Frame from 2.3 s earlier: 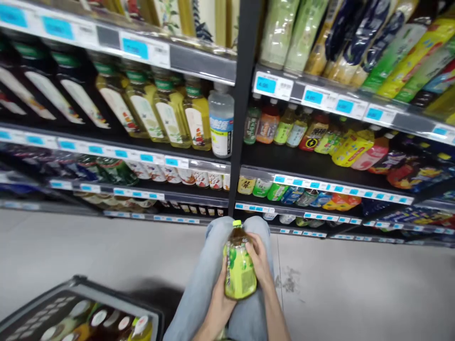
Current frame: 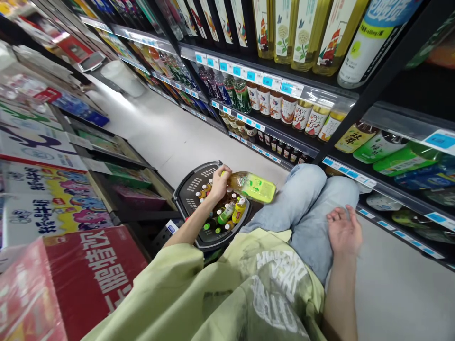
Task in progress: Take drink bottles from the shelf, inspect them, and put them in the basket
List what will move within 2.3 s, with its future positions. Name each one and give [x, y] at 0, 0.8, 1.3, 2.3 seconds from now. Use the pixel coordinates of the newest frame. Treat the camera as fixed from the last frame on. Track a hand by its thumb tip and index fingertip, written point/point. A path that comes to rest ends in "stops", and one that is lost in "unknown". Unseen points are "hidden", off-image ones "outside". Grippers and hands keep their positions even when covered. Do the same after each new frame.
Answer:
green-label tea bottle: [253, 187] [194, 190] [194, 198] hidden
left hand: [234, 172]/[230, 175] [182, 186]/[178, 189] [183, 194]/[181, 196] unknown

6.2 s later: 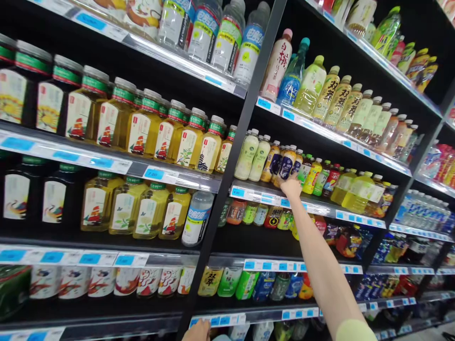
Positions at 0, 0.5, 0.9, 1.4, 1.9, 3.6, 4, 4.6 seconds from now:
yellow drink bottle with navy label and white cap: [286, 166] [288, 165] [294, 165] [315, 211] outside outside outside outside
right hand: [278, 178]/[292, 174] [277, 179]/[291, 175] [280, 174]/[290, 176] [282, 210]/[291, 205] outside outside outside outside

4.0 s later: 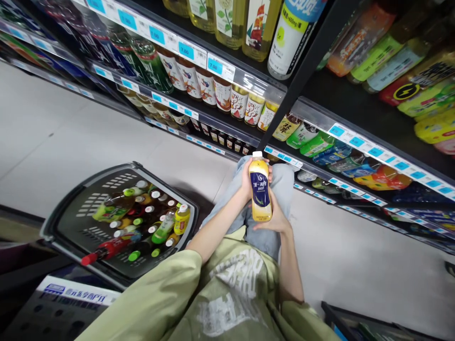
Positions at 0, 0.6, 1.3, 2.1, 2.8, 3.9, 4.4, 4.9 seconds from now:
left hand: [253, 156]/[266, 162] [255, 156]/[269, 158] [265, 162]/[274, 163] [257, 158]/[269, 167] stops
right hand: [252, 228]/[263, 183] [253, 225]/[264, 184] [252, 211]/[274, 193] [253, 214]/[270, 196] [254, 210]/[270, 197] stops

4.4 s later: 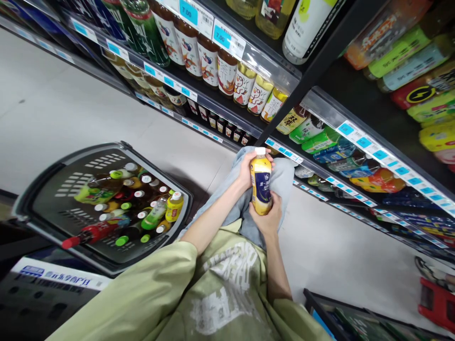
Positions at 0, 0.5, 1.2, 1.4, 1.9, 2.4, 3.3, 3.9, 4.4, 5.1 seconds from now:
yellow drink bottle with navy label and white cap: [261, 182] [261, 181] [261, 182] [260, 182] [261, 182] [260, 182] [263, 184] [273, 189] [266, 186] [264, 185]
left hand: [257, 151]/[266, 152] [257, 150]/[266, 151] [255, 143]/[266, 150] [254, 141]/[266, 150] [256, 143]/[266, 150] [256, 143]/[265, 150] [254, 144]/[265, 144] [262, 148]/[271, 149] [254, 143]/[266, 146] [250, 143]/[264, 145]
right hand: [252, 203]/[269, 191] [252, 202]/[269, 191] [252, 202]/[269, 191] [252, 202]/[269, 191] [252, 203]/[269, 192] [252, 202]/[268, 192] [259, 209]/[272, 194] [280, 211]/[280, 194] [257, 206]/[274, 199] [258, 205]/[275, 197]

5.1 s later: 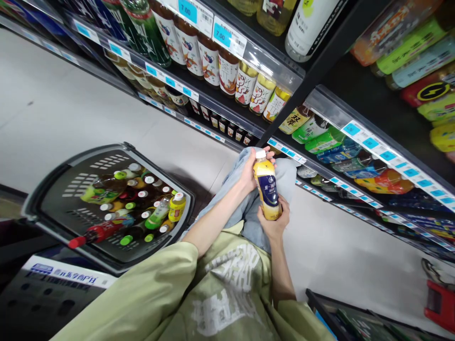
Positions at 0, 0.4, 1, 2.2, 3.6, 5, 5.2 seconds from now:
yellow drink bottle with navy label and white cap: [267, 187] [267, 187] [267, 187] [266, 189] [281, 191] stops
left hand: [252, 144]/[267, 146] [253, 144]/[267, 147] [258, 147]/[266, 147] [270, 149]/[276, 147] [279, 174]/[285, 152] [276, 169]/[287, 154] [278, 171]/[287, 155]
right hand: [260, 207]/[277, 199] [260, 207]/[277, 198] [260, 208]/[278, 198] [263, 212]/[272, 193] [292, 209]/[269, 203] [291, 204]/[265, 201] [291, 205]/[264, 203]

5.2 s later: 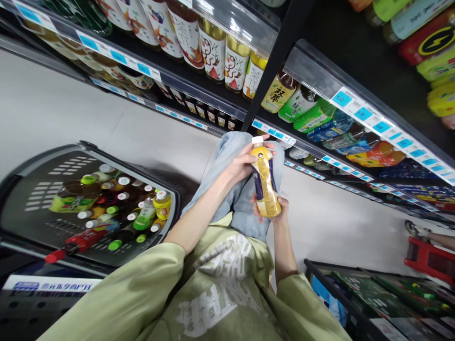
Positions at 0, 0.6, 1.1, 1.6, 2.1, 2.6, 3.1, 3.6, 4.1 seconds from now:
left hand: [259, 159]/[269, 139] [267, 178]/[277, 141] [270, 174]/[277, 141] [267, 171]/[276, 141] [269, 171]/[277, 142] [273, 172]/[276, 141] stops
right hand: [278, 193]/[251, 194] [278, 201]/[260, 190] [280, 197]/[261, 189] stops

